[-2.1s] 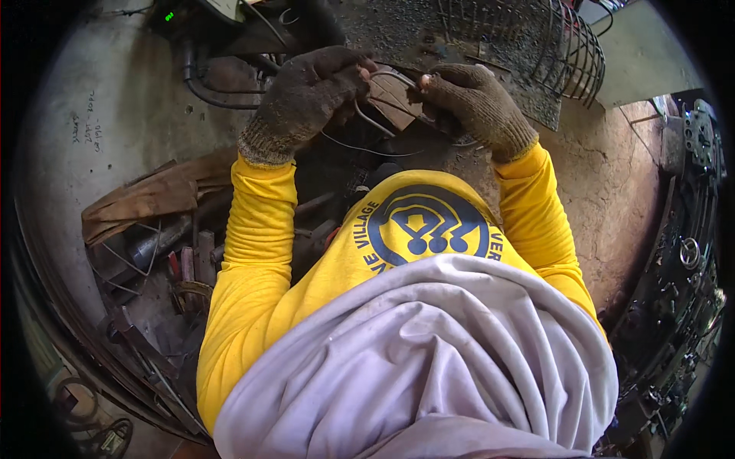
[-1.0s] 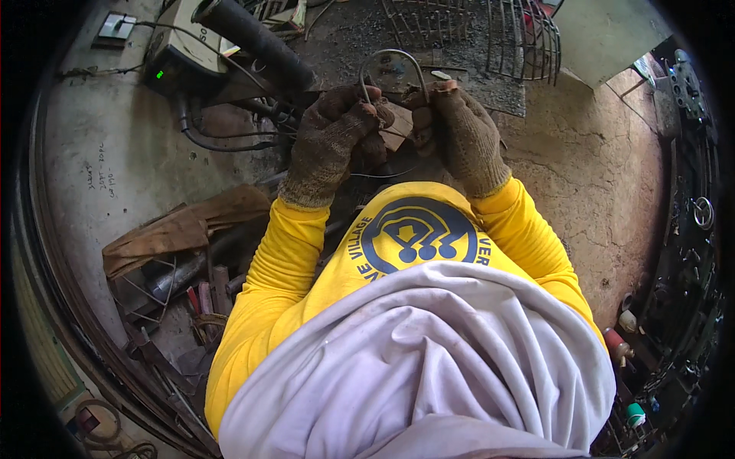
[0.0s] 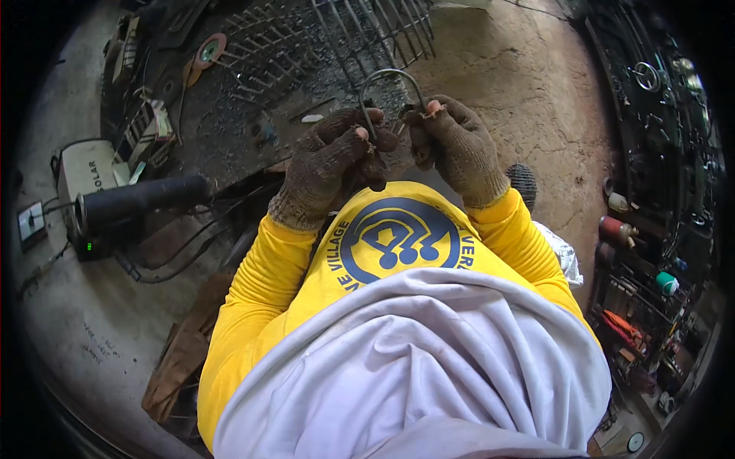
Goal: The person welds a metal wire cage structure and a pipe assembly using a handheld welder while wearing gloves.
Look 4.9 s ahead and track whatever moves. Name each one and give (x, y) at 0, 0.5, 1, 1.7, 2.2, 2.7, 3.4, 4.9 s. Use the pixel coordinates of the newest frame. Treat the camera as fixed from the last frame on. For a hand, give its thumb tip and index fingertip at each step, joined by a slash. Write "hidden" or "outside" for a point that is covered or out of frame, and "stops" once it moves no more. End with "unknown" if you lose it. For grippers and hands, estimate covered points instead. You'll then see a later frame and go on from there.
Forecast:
U-shaped bent metal rod: (389, 71) (472, 44) (569, 56) outside outside (413, 29) (384, 32) (378, 28)
left hand: (360, 136)/(378, 117) (457, 85)/(458, 80) (570, 81)/(565, 81) outside outside (444, 36)/(439, 40) (419, 48)/(411, 50) (412, 51)/(399, 49)
right hand: (430, 103)/(409, 113) (520, 72)/(483, 81) (583, 81)/(571, 80) outside outside (431, 13)/(426, 21) (412, 15)/(411, 25) (407, 12)/(408, 22)

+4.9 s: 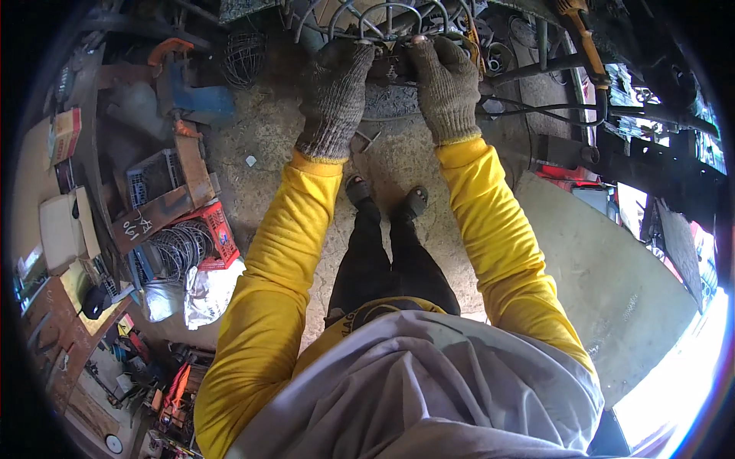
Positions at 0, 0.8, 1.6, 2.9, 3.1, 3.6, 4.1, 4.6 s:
U-shaped bent metal rod: (389, 6) (383, 8) (388, 10) (387, 7) (387, 6) (385, 8) (381, 15) (371, 17)
left hand: (363, 60)/(367, 45) (366, 48)/(360, 47) (372, 48)/(366, 48) (364, 50)/(362, 44) (370, 52)/(363, 49) (370, 45)/(359, 48) (360, 49)/(362, 48) (351, 53)/(356, 53)
right hand: (415, 39)/(407, 52) (411, 40)/(405, 53) (417, 41)/(411, 53) (418, 40)/(410, 51) (415, 40)/(409, 50) (470, 57)/(427, 57) (504, 163)/(491, 161) (608, 161)/(596, 151)

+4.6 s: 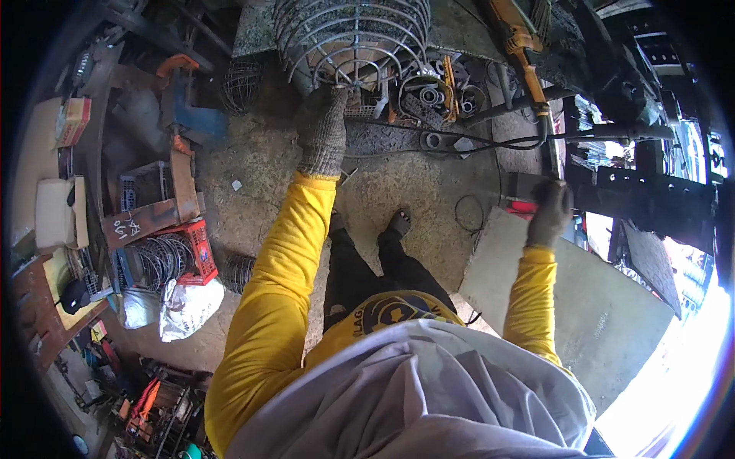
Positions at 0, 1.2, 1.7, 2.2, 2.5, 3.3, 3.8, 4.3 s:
U-shaped bent metal rod: (357, 61) (357, 55) (360, 53) (361, 52) (366, 50) stops
welding electrode holder with cable: (637, 132) (634, 130) (664, 194) (621, 185) (580, 159) (517, 136) (511, 130) (512, 131)
left hand: (338, 91)/(342, 91) (341, 87)/(346, 89) (346, 88)/(343, 86) (343, 83)/(343, 76) (351, 86)/(349, 86) (350, 94)/(344, 84) stops
right hand: (563, 183)/(551, 176) (612, 118)/(609, 133) (642, 168)/(644, 156) (592, 190)/(592, 164) (526, 189)/(537, 159) (476, 182)/(487, 148) (473, 178)/(482, 147) (472, 178)/(481, 148)

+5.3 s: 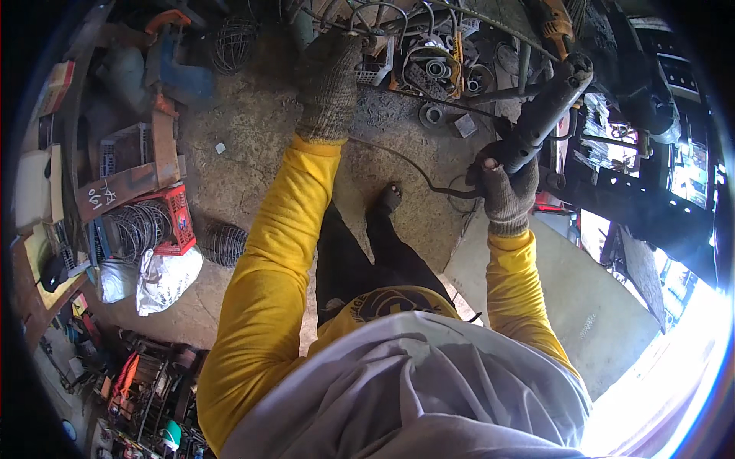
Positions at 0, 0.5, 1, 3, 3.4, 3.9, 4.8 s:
welding electrode holder with cable: (546, 112) (545, 110) (543, 110) (531, 104) stops
right hand: (488, 159)/(500, 125) (486, 158)/(500, 122) (484, 157)/(499, 120) (479, 152)/(492, 117) (480, 153)/(487, 120) (477, 150)/(484, 126) (479, 150)/(491, 116)

